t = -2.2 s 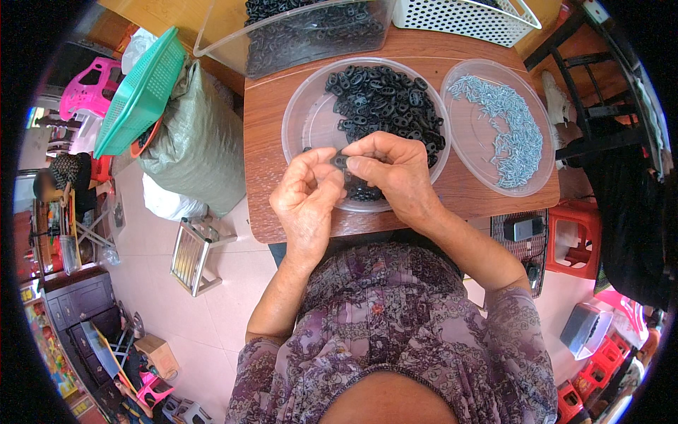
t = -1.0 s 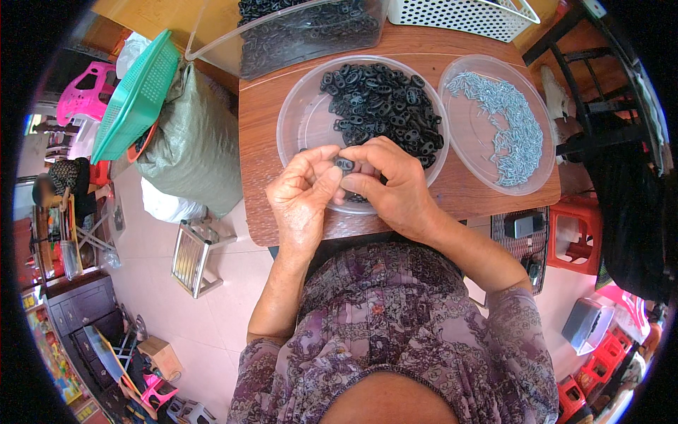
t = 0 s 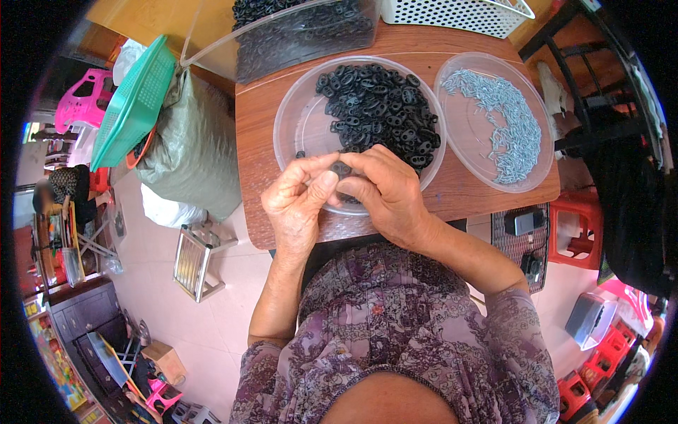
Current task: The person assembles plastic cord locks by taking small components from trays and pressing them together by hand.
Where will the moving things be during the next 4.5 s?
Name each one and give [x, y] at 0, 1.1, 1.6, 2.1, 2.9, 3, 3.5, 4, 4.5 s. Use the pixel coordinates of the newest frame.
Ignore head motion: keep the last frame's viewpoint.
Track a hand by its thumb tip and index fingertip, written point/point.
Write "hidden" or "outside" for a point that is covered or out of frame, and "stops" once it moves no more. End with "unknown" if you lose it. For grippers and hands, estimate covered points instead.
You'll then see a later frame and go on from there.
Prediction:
black plastic cord lock: [340, 170] [340, 171] [340, 174] [341, 181] [335, 189] [336, 190] [350, 176] hidden hidden
left hand: [333, 174]/[332, 157] [323, 170]/[328, 157] [331, 182]/[328, 159] [330, 186]/[327, 168] [321, 194]/[326, 180] [319, 193]/[319, 178] [333, 181]/[335, 168] [312, 177]/[310, 164] [318, 170]/[322, 163]
right hand: [347, 188]/[346, 173] [347, 194]/[347, 164] [346, 198]/[346, 164] [347, 199]/[350, 169] [344, 201]/[348, 177] [344, 204]/[347, 177] [355, 190]/[359, 168] [438, 26]/[439, 18] [454, 75]/[450, 66]

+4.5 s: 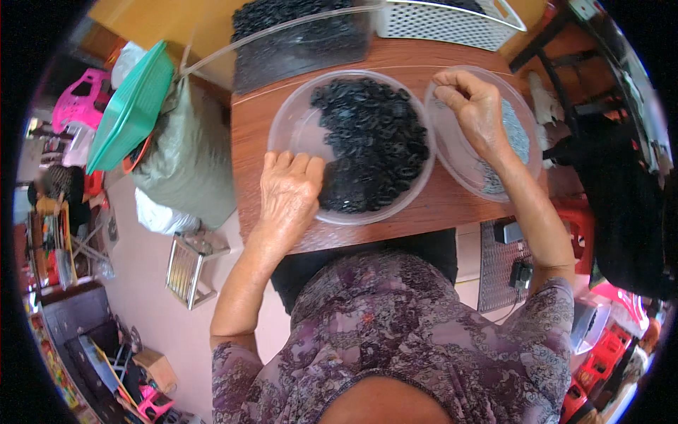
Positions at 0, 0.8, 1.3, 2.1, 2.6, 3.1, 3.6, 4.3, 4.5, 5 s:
black cord lock plunger: hidden hidden [332, 183] [341, 174] [332, 168] [335, 174] [338, 180] [331, 180] stops
small metal spring: hidden hidden hidden [347, 157] [336, 166] [338, 172] [341, 177] [338, 180] [336, 179] [332, 176]
left hand: [308, 180]/[312, 173] [308, 180]/[308, 170] [332, 182]/[329, 173] [338, 174]/[337, 163] [329, 171]/[323, 159] [334, 172]/[329, 163] [337, 180]/[331, 167] [328, 181]/[326, 167] stops
right hand: [440, 87]/[437, 78] [432, 117]/[431, 112] [437, 119]/[433, 113] [354, 160]/[354, 146] [348, 171]/[349, 160] [349, 181]/[344, 170] [353, 179]/[355, 176] [348, 182]/[348, 183] [347, 183]/[348, 184] [341, 182]/[347, 184]

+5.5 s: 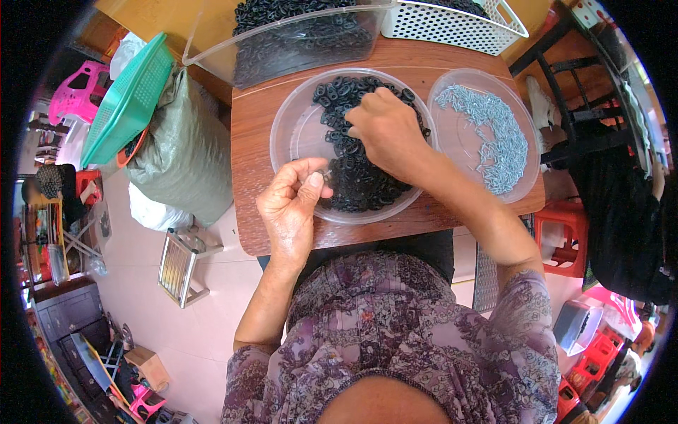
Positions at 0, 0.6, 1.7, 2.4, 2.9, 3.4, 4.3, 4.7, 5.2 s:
black cord lock plunger: [324, 175] [323, 174] [326, 171] [310, 166] [322, 174] [337, 185] [336, 182] [337, 177] [340, 178]
small metal spring: [328, 175] hidden [330, 166] [314, 160] [326, 171] [340, 181] hidden hidden hidden
black oval cord lock housing: hidden hidden [336, 153] [331, 171] [339, 174] [346, 170] [342, 178] [342, 174] [345, 173]
left hand: [320, 173]/[323, 163] [317, 170]/[323, 166] [315, 167]/[318, 155] [307, 168]/[301, 153] [314, 174]/[309, 161] [330, 183]/[325, 166] [330, 184]/[328, 165] [330, 176]/[324, 160] [335, 180]/[328, 164]
right hand: [360, 132]/[360, 128] [342, 135]/[346, 129] [344, 150]/[331, 149] [339, 178]/[332, 167] [341, 177]/[340, 168] [350, 166]/[345, 164] [347, 175]/[343, 171] [350, 167]/[346, 169] [351, 164]/[351, 164]

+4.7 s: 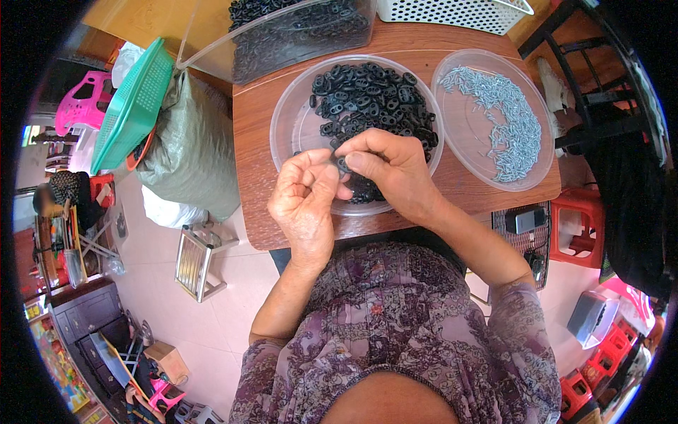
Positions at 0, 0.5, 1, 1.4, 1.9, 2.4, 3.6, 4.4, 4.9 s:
black cord lock plunger: [339, 167] [343, 169] [341, 170] [339, 168] [342, 167] [341, 174] [344, 177] [354, 170] outside
black oval cord lock housing: [344, 164] [347, 163] [344, 164] [342, 165] [346, 165] [344, 173] [345, 176] [355, 168] outside
left hand: [332, 167]/[325, 152] [337, 171]/[330, 155] [336, 173]/[330, 158] [334, 169]/[328, 154] [334, 168]/[330, 152] [334, 178]/[333, 160] [337, 186]/[330, 164] [345, 174]/[344, 156] [294, 157]/[290, 141]
right hand: [352, 157]/[348, 159] [353, 154]/[354, 154] [349, 155]/[352, 155] [351, 163]/[350, 158] [351, 185]/[351, 160] [353, 191]/[353, 166] [351, 190]/[356, 165] [361, 177]/[364, 159] outside

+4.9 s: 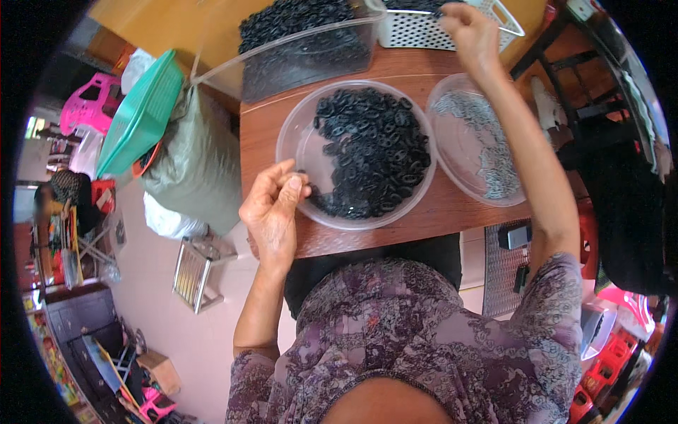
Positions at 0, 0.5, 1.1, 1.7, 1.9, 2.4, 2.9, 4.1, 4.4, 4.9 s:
left hand: [294, 180]/[290, 165] [322, 162]/[326, 146] [319, 157]/[317, 144] [332, 158]/[340, 156] [329, 158]/[338, 155] [300, 151]/[301, 145] [313, 179]/[322, 172] [328, 173]/[329, 171] [335, 183]/[333, 169] [316, 174]/[327, 174]
right hand: [439, 23]/[442, 19] [424, 87]/[423, 84] [447, 130]/[443, 126] [471, 142]/[468, 137] [469, 154]/[469, 146] [465, 173]/[468, 169] [465, 161]/[469, 159] [347, 183]/[344, 178] [347, 181]/[347, 178] [342, 184]/[339, 178]

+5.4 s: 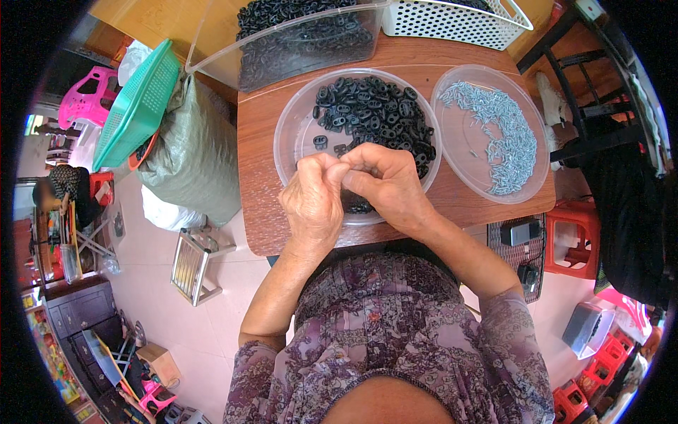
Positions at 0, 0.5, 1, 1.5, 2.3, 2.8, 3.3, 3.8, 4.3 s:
black cord lock plunger: [341, 168] [342, 169] [339, 174] [340, 178] [338, 172] [336, 175] [340, 176] [311, 177] [311, 179]
small metal spring: [343, 168] [347, 169] [346, 173] [346, 177] [342, 174] [341, 178] [329, 175] [319, 172] [318, 174]
left hand: [342, 163]/[330, 167] [335, 170]/[336, 161] [335, 176]/[337, 164] [338, 183]/[341, 171] [335, 178]/[341, 170] [333, 178]/[338, 167] [334, 181]/[339, 171] [308, 180]/[309, 164] [306, 182]/[309, 168]
right hand: [345, 176]/[343, 173] [353, 174]/[351, 163] [353, 177]/[352, 165] [352, 184]/[351, 171] [349, 176]/[349, 165] [350, 177]/[354, 172] [348, 174]/[349, 172] [366, 136]/[365, 128] [351, 115]/[348, 110]

